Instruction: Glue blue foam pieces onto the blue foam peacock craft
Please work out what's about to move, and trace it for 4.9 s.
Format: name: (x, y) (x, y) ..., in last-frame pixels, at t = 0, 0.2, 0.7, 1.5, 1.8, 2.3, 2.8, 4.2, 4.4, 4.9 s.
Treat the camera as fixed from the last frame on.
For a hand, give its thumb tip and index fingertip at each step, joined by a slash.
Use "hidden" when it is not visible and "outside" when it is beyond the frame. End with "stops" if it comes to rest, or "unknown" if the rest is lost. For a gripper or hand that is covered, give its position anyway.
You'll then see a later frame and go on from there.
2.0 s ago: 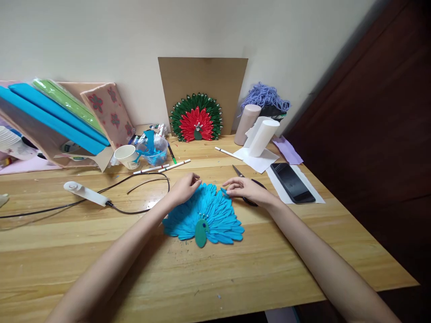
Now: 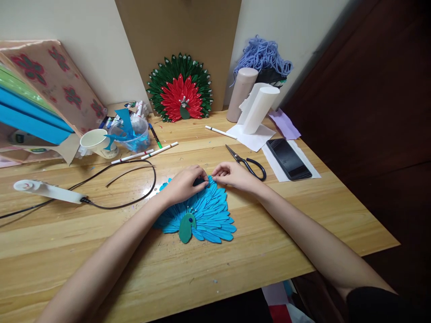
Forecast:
blue foam peacock craft: (195, 214) (196, 214) (196, 214) (194, 214) (193, 214) (194, 214) (194, 213) (196, 205) (199, 189) (200, 155)
left hand: (207, 183)/(207, 182) (208, 183)/(208, 182) (208, 183)/(208, 181) (208, 185)/(208, 180) (208, 186)/(208, 181) (208, 186)/(208, 180) (208, 185)/(207, 180) (177, 190)/(168, 185) (182, 176)/(171, 168) (176, 141)/(171, 142)
right hand: (213, 180)/(212, 177) (214, 179)/(213, 177) (213, 180)/(212, 179) (213, 183)/(212, 183) (213, 183)/(211, 183) (221, 184)/(219, 185) (219, 189)/(216, 192) (210, 177)/(210, 170) (219, 156)/(219, 151) (231, 151)/(221, 150)

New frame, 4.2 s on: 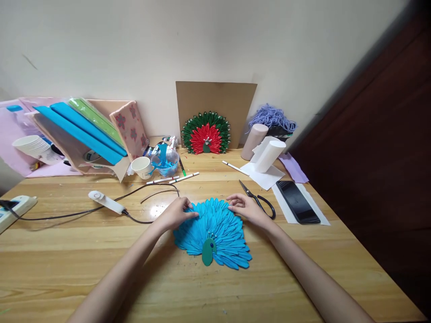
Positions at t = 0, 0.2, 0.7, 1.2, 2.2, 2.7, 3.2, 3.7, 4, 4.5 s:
blue foam peacock craft: (211, 231) (216, 216) (221, 187) (233, 184) (227, 185) (231, 183) (229, 187) (229, 187) (229, 186) (236, 179)
left hand: (199, 215)/(191, 209) (205, 204)/(196, 195) (205, 175)/(199, 174) (228, 176)/(224, 172) (195, 144)/(194, 148) (223, 176)/(222, 178) (218, 160)/(218, 164) (217, 165)/(211, 159) (213, 160)/(210, 168) (200, 153)/(202, 154)
right hand: (228, 208)/(227, 201) (237, 191)/(236, 187) (247, 191)/(239, 187) (251, 189)/(250, 185) (249, 190)/(249, 188) (250, 191)/(251, 188) (250, 190)/(251, 188) (250, 191)/(250, 188) (250, 192)/(251, 188) (259, 186)/(258, 182)

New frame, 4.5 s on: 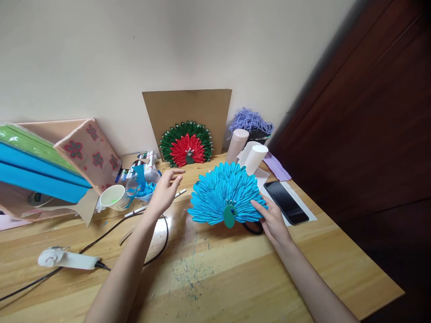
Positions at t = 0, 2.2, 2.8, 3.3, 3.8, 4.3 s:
blue foam peacock craft: (227, 195) hidden (192, 226) stops
left hand: (183, 175)/(186, 174) (165, 226)/(186, 209) (196, 187)/(196, 190) (193, 187)/(193, 191) (195, 187)/(195, 190) (194, 186)/(193, 193)

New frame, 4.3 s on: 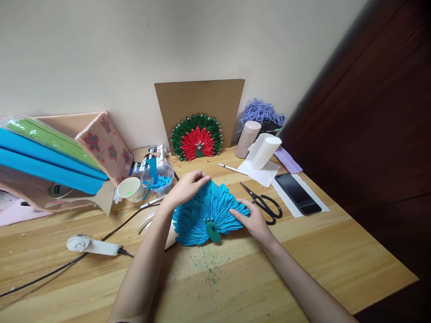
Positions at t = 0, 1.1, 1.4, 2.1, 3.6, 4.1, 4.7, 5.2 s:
blue foam peacock craft: (210, 213) (210, 212) (212, 208) (217, 190) (202, 148) (203, 152) stops
left hand: (211, 177)/(208, 184) (207, 181)/(207, 183) (208, 174)/(206, 175) (206, 176)/(198, 180) (199, 155)/(194, 149) unknown
right hand: (230, 210)/(231, 206) (230, 210)/(231, 206) (233, 206)/(234, 202) (247, 196)/(237, 193) (246, 196)/(242, 198) (246, 198)/(242, 200) (283, 183)/(277, 183) (172, 179)/(163, 182)

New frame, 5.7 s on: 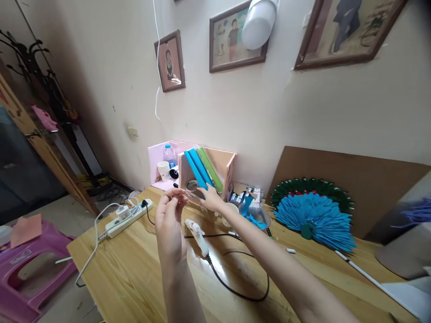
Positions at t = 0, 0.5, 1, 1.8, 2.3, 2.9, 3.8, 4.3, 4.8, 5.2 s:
folded blue sheet: (199, 170) (201, 166) (228, 168) (366, 238) (367, 248) (327, 231) (301, 217) (307, 222) (319, 228) (325, 232)
black scissors: outside outside outside outside outside outside outside outside outside (365, 313)
left hand: (178, 196)/(182, 192) (182, 190)/(185, 188) (223, 187)/(218, 180) (338, 228)/(331, 224) (332, 231)/(330, 229) (332, 224)/(314, 214) (303, 211)/(290, 201) (309, 215)/(294, 202) (320, 222)/(305, 209) (325, 226)/(310, 213)
right hand: (201, 200)/(197, 189) (203, 190)/(203, 184) (234, 188)/(226, 186) (393, 251)/(368, 243) (413, 268)/(395, 265) outside outside outside (383, 318)/(323, 312) (374, 304)/(319, 303)

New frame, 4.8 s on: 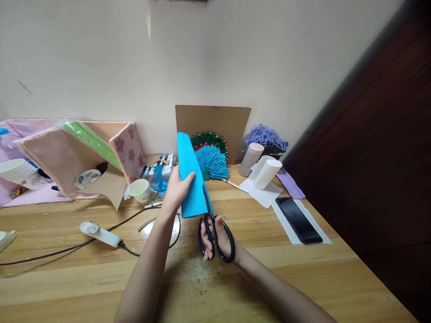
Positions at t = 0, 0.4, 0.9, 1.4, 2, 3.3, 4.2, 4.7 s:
folded blue sheet: (192, 177) (196, 178) (195, 178) (193, 178) (196, 179) (199, 188) (204, 192) (208, 194)
black scissors: (212, 225) (211, 220) (211, 215) (210, 209) (212, 204) (215, 197) (221, 192) hidden
left hand: (195, 171)/(189, 164) (198, 172)/(193, 166) (199, 174)/(194, 168) (200, 173)/(195, 170) (203, 175)/(199, 169) (207, 183)/(204, 176) (215, 188)/(212, 182) (217, 191)/(214, 185)
right hand: (219, 216)/(201, 231) (217, 210)/(200, 227) (212, 204)/(203, 226) (208, 200)/(203, 217) (214, 193)/(205, 219) (216, 190)/(206, 214) (222, 185)/(210, 205) unknown

